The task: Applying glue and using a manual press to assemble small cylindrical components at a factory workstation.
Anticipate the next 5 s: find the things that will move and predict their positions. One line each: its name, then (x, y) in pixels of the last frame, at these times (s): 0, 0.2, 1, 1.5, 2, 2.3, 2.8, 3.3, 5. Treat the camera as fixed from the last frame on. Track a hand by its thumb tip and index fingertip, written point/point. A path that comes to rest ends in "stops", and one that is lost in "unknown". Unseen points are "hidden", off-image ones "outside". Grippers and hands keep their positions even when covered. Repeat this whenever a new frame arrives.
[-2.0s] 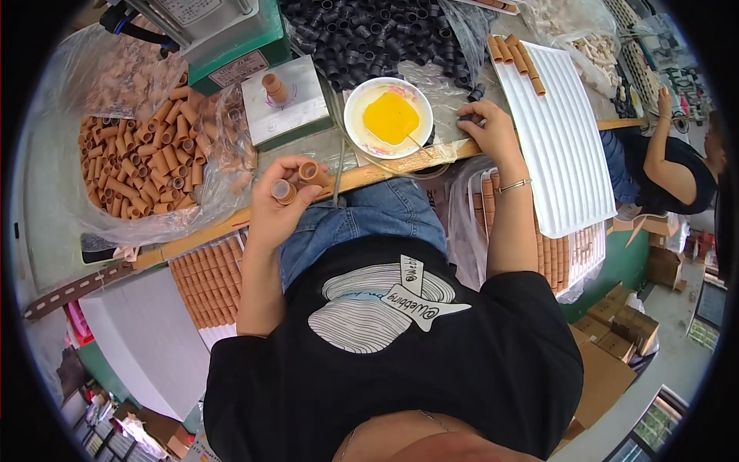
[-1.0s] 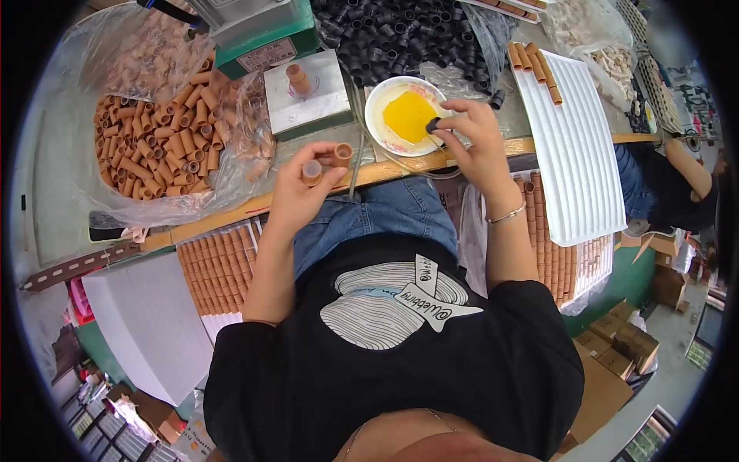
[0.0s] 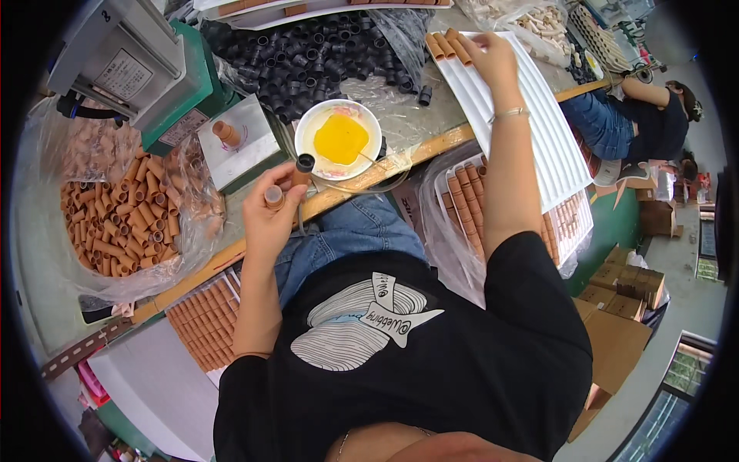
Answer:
brown tube assembly with clear cap: (274, 196) (271, 201) (249, 208) (226, 140) (201, 203) (239, 223) (286, 200) (160, 207) (264, 201)
brown tube assembly with clear cap: (226, 134) (226, 134) (226, 134) (234, 127) (209, 183) (263, 229) (294, 180) hidden (267, 185)
brown tube: (300, 176) (295, 179) (263, 190) (254, 123) (230, 138) stops
brown tube with clear cap: (478, 68) (478, 67) (280, 179) (251, 112) (222, 129) stops
left hand: (302, 188)/(295, 169) (297, 191)/(291, 171) (274, 199)/(267, 175) (236, 139)/(219, 123) (224, 192)/(194, 167) (260, 232)/(262, 177) (302, 198)/(275, 169) (164, 205)/(152, 197) (268, 173)/(275, 166)
right hand: (460, 39)/(473, 41) (472, 70)/(489, 77) (294, 175)/(294, 162) (253, 142)/(256, 114) (247, 180)/(252, 138) (263, 222)/(259, 220) (296, 186)/(296, 169) (419, 92)/(423, 91) (301, 168)/(301, 160)

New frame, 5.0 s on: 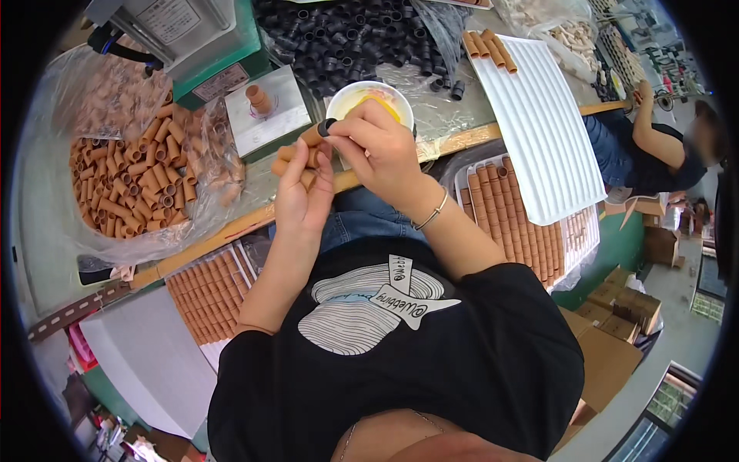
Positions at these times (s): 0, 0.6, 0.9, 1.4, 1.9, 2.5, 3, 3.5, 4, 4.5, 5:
brown tube assembly with clear cap: (289, 172) (281, 167) (268, 171) (256, 173) (261, 173) (220, 130) (250, 203) (282, 215) (274, 245) (247, 347) (276, 333)
brown tube assembly with clear cap: (294, 156) (286, 150) (271, 153) (258, 154) (259, 152) (210, 116) (249, 183) (268, 196) (261, 230) (239, 350) (260, 340)
brown tube: (262, 105) (262, 105) (262, 105) (262, 105) (262, 105) (235, 109) (268, 189) (300, 197) (278, 211) hidden hidden
brown tube with clear cap: (255, 95) (255, 95) (255, 95) (255, 95) (255, 95) (228, 102) (280, 188) hidden hidden hidden hidden
brown tube: (312, 136) (297, 133) (292, 139) (297, 136) (305, 148) (267, 96) (262, 103) stops
black plastic connector: (327, 127) (308, 125) (313, 136) (324, 133) hidden hidden hidden hidden hidden hidden hidden
brown tube with clear cap: hidden hidden (472, 44) (354, 112) (289, 142) (262, 85) (255, 93) stops
left hand: (296, 144)/(305, 138) (284, 143)/(293, 131) (277, 148)/(277, 138) (280, 146)/(268, 139) (294, 150)/(269, 139) (245, 119)/(213, 111) (289, 200)/(262, 177) (299, 193)/(266, 185) (281, 227)/(253, 222) (256, 345)/(249, 350) (276, 330)/(268, 341)
right hand: (336, 142)/(338, 133) (487, 29)/(495, 38) (463, 46)/(483, 45) (366, 124)/(366, 108) (313, 160)/(312, 136) (265, 113)/(272, 82) (280, 184)/(275, 170) (278, 177)/(298, 171) (262, 191)/(297, 198) (273, 220)/(293, 215) (295, 187)/(310, 185)

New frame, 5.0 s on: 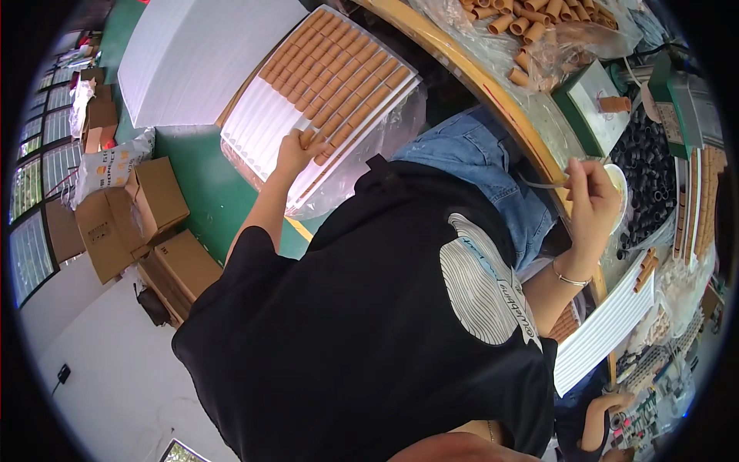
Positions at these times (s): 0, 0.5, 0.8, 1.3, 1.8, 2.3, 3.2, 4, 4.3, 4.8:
brown tube: hidden hidden hidden hidden hidden hidden (614, 188) (609, 164) (611, 170) (627, 155)
black plastic connector: hidden hidden hidden (609, 259) (615, 253) (611, 223) (621, 195) (603, 164) (605, 174) hidden
brown tube with clear cap: hidden hidden hidden hidden hidden hidden hidden (662, 275) (639, 205) (644, 159)
left hand: (327, 153)/(307, 149) (297, 136)/(298, 136) (330, 94)/(317, 79) (539, 37)/(547, 26) (534, 107)/(548, 102) (500, 49)/(516, 44) (592, 189)/(608, 178) (588, 161)/(602, 150) (592, 170)/(605, 162) (606, 124)/(615, 97)
right hand: (569, 163)/(568, 174) (655, 242)/(644, 245) (629, 234)/(627, 243) (603, 257)/(613, 255) (619, 255)/(618, 255) (608, 231)/(614, 231) (614, 205)/(620, 206) (657, 269)/(653, 271) (605, 193)/(610, 179) (609, 148)/(622, 153)

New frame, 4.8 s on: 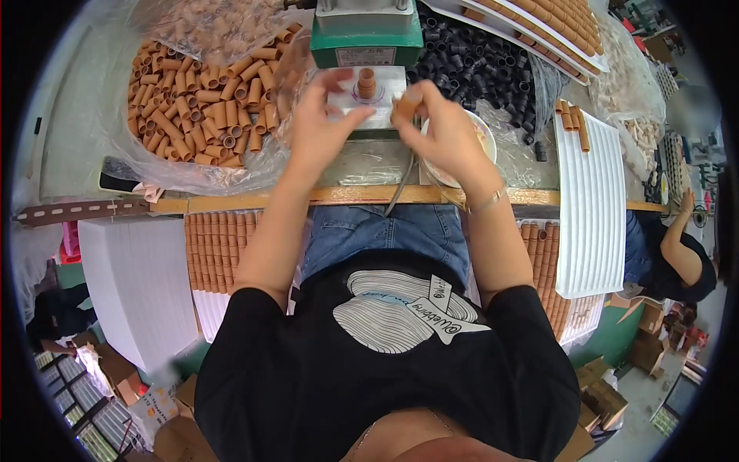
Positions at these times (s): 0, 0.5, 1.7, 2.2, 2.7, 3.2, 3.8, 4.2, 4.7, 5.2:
brown tube: (366, 88) (333, 115) (221, 147) (345, 165) (381, 168) (377, 169) (381, 167) (382, 172) (396, 171) (379, 162)
brown tube with clear cap: (366, 76) (333, 100) hidden hidden hidden hidden hidden hidden hidden hidden
brown tube: (401, 115) (371, 88) stops
brown tube with clear cap: (409, 102) (372, 76) stops
brown tube: hidden hidden (228, 137) (367, 143) (409, 147) (412, 153) (415, 153) (418, 163) (426, 161) (414, 154)
black plastic connector: hidden hidden (496, 112) (492, 126) (478, 145) (454, 144) (467, 147) (462, 155) (445, 154) (423, 147)
left hand: (373, 111)/(360, 80) (330, 121)/(337, 99) (229, 145)/(221, 132) (347, 136)/(373, 134) (389, 140)/(405, 140) (412, 160)/(414, 131) (413, 167)/(412, 145) (412, 173)/(412, 154) (426, 177)/(424, 158) (412, 162)/(410, 143)
right hand: (396, 123)/(415, 106) (378, 101)/(396, 70) (501, 118)/(500, 111) (500, 132)/(502, 131) (488, 154)/(487, 149) (474, 146)/(463, 145) (476, 155)/(479, 149) (469, 165)/(470, 158) (453, 162)/(459, 157) (564, 111)/(572, 117)

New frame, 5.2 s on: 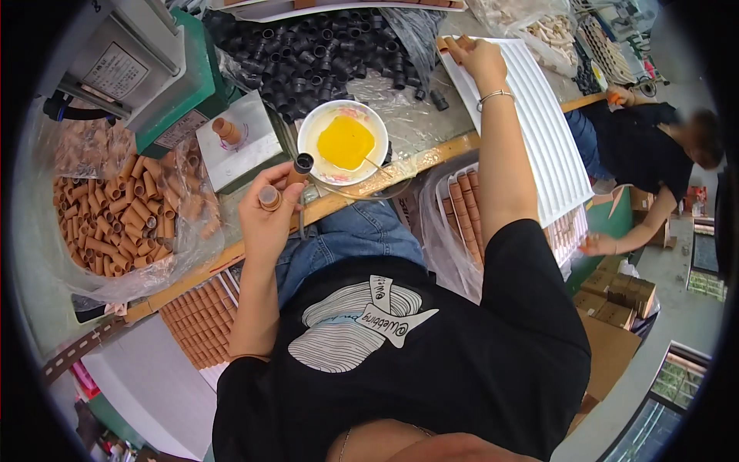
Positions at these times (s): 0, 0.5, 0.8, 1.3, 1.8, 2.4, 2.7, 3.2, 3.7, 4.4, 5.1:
brown tube: (269, 200) (259, 199) (249, 211) (212, 143) (226, 223) (271, 220) (157, 234) (161, 243) (139, 255) (249, 196) (255, 201)
brown tube: (231, 135) (231, 135) (231, 135) (222, 133) (258, 227) (269, 202) (145, 225) (151, 230) (135, 238) (261, 181) (268, 185)
brown tube with clear cap: (221, 126) (221, 126) (221, 126) (230, 165) (246, 212) hidden hidden hidden hidden hidden hidden
brown tube: (297, 174) (279, 176) (263, 193) (239, 126) (228, 138) stops
brown tube with clear cap: (458, 49) (328, 131) (279, 185) (233, 117) (217, 130) stops
brown tube: hidden hidden hidden hidden hidden hidden hidden hidden (162, 219) (284, 169) (285, 172)
black plastic connector: hidden hidden hidden hidden hidden hidden hidden hidden (353, 135) (300, 157) (297, 163)
left hand: (299, 183)/(291, 165) (286, 184)/(276, 164) (278, 200)/(270, 178) (227, 139)/(211, 121) (252, 223)/(244, 169) (275, 206)/(252, 177) (164, 221)/(146, 221) (163, 243)/(150, 227) (148, 227)/(147, 221) (265, 174)/(278, 165) (269, 177)/(283, 167)
right hand: (449, 46)/(462, 48) (339, 135)/(339, 120) (294, 193)/(280, 172) (242, 138)/(241, 112) (251, 207)/(240, 194) (266, 196)/(279, 183) (369, 91)/(373, 91) (354, 84)/(363, 84) (366, 139)/(364, 131) (310, 160)/(314, 153) (319, 160)/(323, 136)

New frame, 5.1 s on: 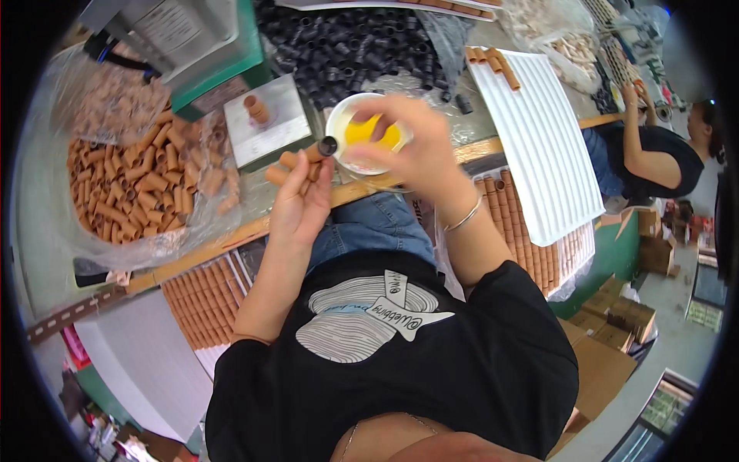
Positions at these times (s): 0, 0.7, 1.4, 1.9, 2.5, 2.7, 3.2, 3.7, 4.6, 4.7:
brown tube: (281, 177) (257, 173) (263, 182) (225, 127) (268, 207) (286, 219) (210, 356) (239, 348) hidden hidden
brown tube: (296, 163) (267, 156) (260, 156) (219, 110) (268, 183) (274, 197) hidden hidden hidden hidden
brown tube: (260, 113) (260, 113) (260, 113) (237, 106) (285, 186) (305, 210) hidden hidden hidden hidden
brown tube: (315, 152) (301, 143) (293, 146) (271, 101) (263, 112) stops
brown tube with clear cap: hidden (489, 58) (306, 145) (265, 91) stops
left hand: (298, 155)/(313, 148) (277, 152)/(281, 141) (284, 151)/(261, 146) (247, 113)/(221, 99) (301, 196)/(270, 177) (299, 198)/(266, 188) (224, 352)/(211, 349) (248, 347)/(240, 351) (227, 354)/(222, 356) (230, 363)/(225, 364)
right hand: (355, 143)/(362, 120) (476, 59)/(487, 51) (314, 154)/(309, 132) (271, 117)/(273, 88) (284, 179)/(288, 167) (280, 182)/(303, 174) (456, 98)/(463, 94) (452, 104)/(459, 97) (455, 104)/(464, 100) (445, 106)/(451, 101)

